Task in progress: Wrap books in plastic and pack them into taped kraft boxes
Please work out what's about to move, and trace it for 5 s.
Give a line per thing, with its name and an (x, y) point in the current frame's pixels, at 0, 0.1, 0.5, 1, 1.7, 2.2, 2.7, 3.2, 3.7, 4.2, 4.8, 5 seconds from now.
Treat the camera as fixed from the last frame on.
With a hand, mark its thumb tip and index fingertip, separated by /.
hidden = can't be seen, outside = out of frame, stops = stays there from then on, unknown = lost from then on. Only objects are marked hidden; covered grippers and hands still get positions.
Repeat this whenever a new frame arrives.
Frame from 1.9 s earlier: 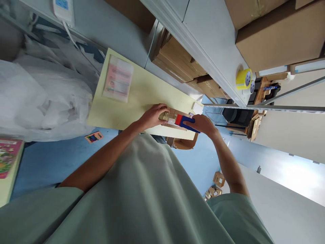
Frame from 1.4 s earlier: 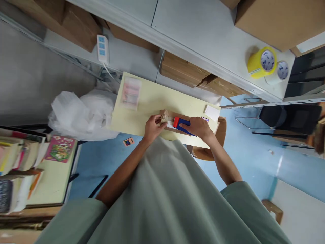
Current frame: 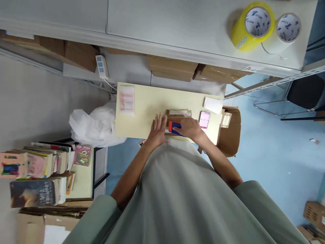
orange and blue tape dispenser: (178, 128) (177, 128) (165, 127) (180, 128) (175, 126) (181, 67) (157, 15) (165, 11) stops
small kraft box with white labels: (177, 118) (176, 118) (159, 121) (152, 120) (154, 120) (144, 127) (144, 127) (148, 122) (149, 120) (163, 111) (164, 114) (163, 111)
left hand: (171, 136)/(166, 116) (172, 134)/(170, 115) (150, 130)/(156, 111) (142, 129)/(145, 110) (144, 130)/(146, 111) (168, 94)/(164, 66) (140, 73)/(135, 47) (138, 119)/(137, 122) (137, 117)/(138, 122) (149, 122)/(150, 120) (148, 113)/(148, 105) (147, 117)/(146, 108)
right hand: (174, 128)/(181, 127) (174, 128)/(181, 127) (160, 128)/(168, 126) (176, 128)/(186, 130) (173, 129)/(178, 130) (181, 82)/(188, 74) (166, 25)/(164, 8) (161, 121)/(165, 124) (163, 118)/(167, 121) (177, 122)/(178, 125) (179, 113)/(181, 113) (180, 116)/(181, 116)

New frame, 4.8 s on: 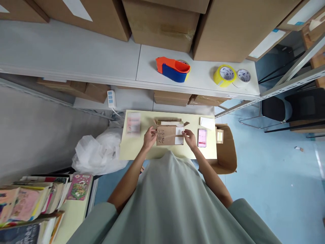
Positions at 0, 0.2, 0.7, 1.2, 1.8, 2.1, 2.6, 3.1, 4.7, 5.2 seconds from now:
pink book wrapped in plastic: (134, 123) (134, 123) (134, 123) (134, 123) (134, 123) (134, 123) (134, 123) (134, 123) (174, 134) (170, 136)
left hand: (155, 133)/(155, 127) (155, 137)/(154, 129) (158, 140)/(158, 134) (164, 143)/(165, 137) (160, 146)/(163, 143) (159, 144)/(162, 144) (143, 137)/(145, 133) (135, 129)/(128, 127) (168, 133)/(174, 129) (165, 134)/(169, 131)
right hand: (182, 131)/(183, 131) (185, 133)/(184, 133) (184, 136)/(188, 128) (178, 134)/(176, 126) (179, 121)/(178, 117) (179, 124)/(178, 126) (181, 129)/(179, 128) (181, 142)/(180, 142) (179, 131)/(174, 128) (176, 134)/(173, 131)

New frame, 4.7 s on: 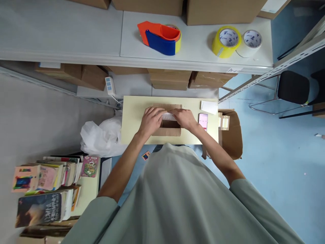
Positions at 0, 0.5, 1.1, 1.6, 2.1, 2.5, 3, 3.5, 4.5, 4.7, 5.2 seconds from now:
orange and blue tape dispenser: (161, 39) (161, 39) (161, 39) (161, 39) (161, 39) (161, 39) (161, 39) (161, 39) (156, 36) (156, 37) (142, 87)
pink book wrapped in plastic: (168, 117) (166, 121) (167, 125) (166, 120) (166, 120) (166, 120) hidden hidden hidden hidden hidden
left hand: (161, 116)/(167, 112) (161, 119)/(166, 116) (159, 122)/(164, 122) (147, 122)/(145, 114) (161, 139)/(161, 124) (156, 124)/(149, 110) (154, 115)/(154, 111) (155, 119)/(156, 117) (136, 59)/(143, 57) (130, 68)/(135, 65) (91, 97)/(90, 85)
right hand: (174, 115)/(169, 112) (172, 118)/(169, 116) (174, 123)/(170, 121) (186, 124)/(190, 119) (179, 138)/(174, 124) (179, 127)/(182, 115) (179, 118)/(179, 116) (182, 120)/(181, 118) (158, 45)/(164, 35) (158, 49)/(163, 36) (148, 100)/(143, 85)

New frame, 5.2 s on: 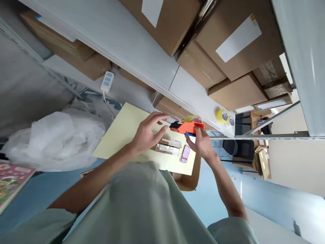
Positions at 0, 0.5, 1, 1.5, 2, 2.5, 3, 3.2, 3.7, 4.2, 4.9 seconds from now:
orange and blue tape dispenser: (188, 127) (181, 138) (173, 147) (177, 154) (174, 146) (169, 146) (171, 150) (179, 149) (181, 151) (178, 150) (192, 155)
small kraft box with white labels: (168, 146) (168, 146) (168, 146) (166, 144) (167, 145) (166, 144) (168, 148) (171, 147) (164, 147) stops
left hand: (167, 126)/(171, 118) (162, 134)/(164, 132) (158, 136)/(157, 138) (153, 143)/(152, 146) (156, 142)/(153, 142) (156, 145)/(152, 140) (160, 149)/(164, 142) (160, 149)/(163, 141) (158, 150)/(161, 142) (158, 143)/(155, 143) (160, 143)/(157, 143)
right hand: (186, 135)/(189, 126) (182, 147)/(181, 139) (170, 153)/(175, 142) (172, 154)/(184, 156) (167, 145)/(182, 149) (163, 146)/(177, 149) (166, 149)/(179, 151) (173, 149)/(186, 151) (178, 151)/(185, 151) (178, 150)/(181, 149) (192, 154)/(194, 154)

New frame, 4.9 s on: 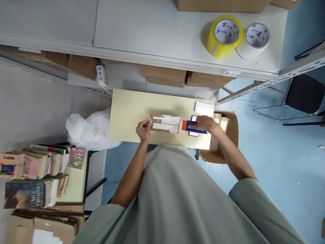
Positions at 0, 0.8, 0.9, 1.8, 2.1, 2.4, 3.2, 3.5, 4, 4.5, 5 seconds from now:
orange and blue tape dispenser: (193, 127) (188, 125) (189, 123) (171, 132) (164, 135) (168, 138) (166, 127) (166, 126) (163, 129) (156, 129) (165, 117)
small kraft box with white labels: (166, 123) (164, 122) (164, 122) (140, 117) (136, 121) stops
left hand: (150, 120)/(149, 121) (151, 120)/(149, 120) (151, 120)/(150, 121) (126, 129)/(127, 126) (123, 124)/(123, 118) (141, 117)/(144, 111) (146, 116)/(147, 109) (152, 121)/(149, 109) (150, 119)/(151, 114) stops

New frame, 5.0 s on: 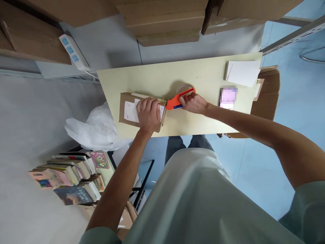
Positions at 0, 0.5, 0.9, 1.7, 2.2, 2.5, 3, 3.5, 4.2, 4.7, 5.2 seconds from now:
orange and blue tape dispenser: (180, 98) (183, 96) (179, 94) (170, 101) (165, 111) (161, 121) (170, 109) (161, 115) (168, 92) (167, 109) (173, 111)
small kraft box with white labels: (142, 111) (144, 113) (145, 114) (141, 119) (132, 119) (128, 118) (129, 117) (135, 118) (136, 117) (132, 120) (134, 111)
left hand: (159, 104)/(162, 101) (157, 99)/(159, 105) (163, 105)/(161, 112) (149, 105)/(129, 98) (137, 106)/(114, 99) (143, 110)/(116, 98) (147, 109)/(121, 98) (149, 112)/(144, 102) (156, 114)/(151, 104) (143, 108)/(137, 100) (157, 116)/(158, 111)
right hand: (180, 102)/(180, 96) (180, 103)/(182, 95) (181, 100)/(178, 96) (174, 104)/(171, 101) (171, 111)/(165, 111) (167, 120)/(162, 121) (176, 110)/(171, 110) (164, 117)/(161, 118) (171, 96)/(170, 89) (172, 110)/(165, 108) (179, 111)/(174, 109)

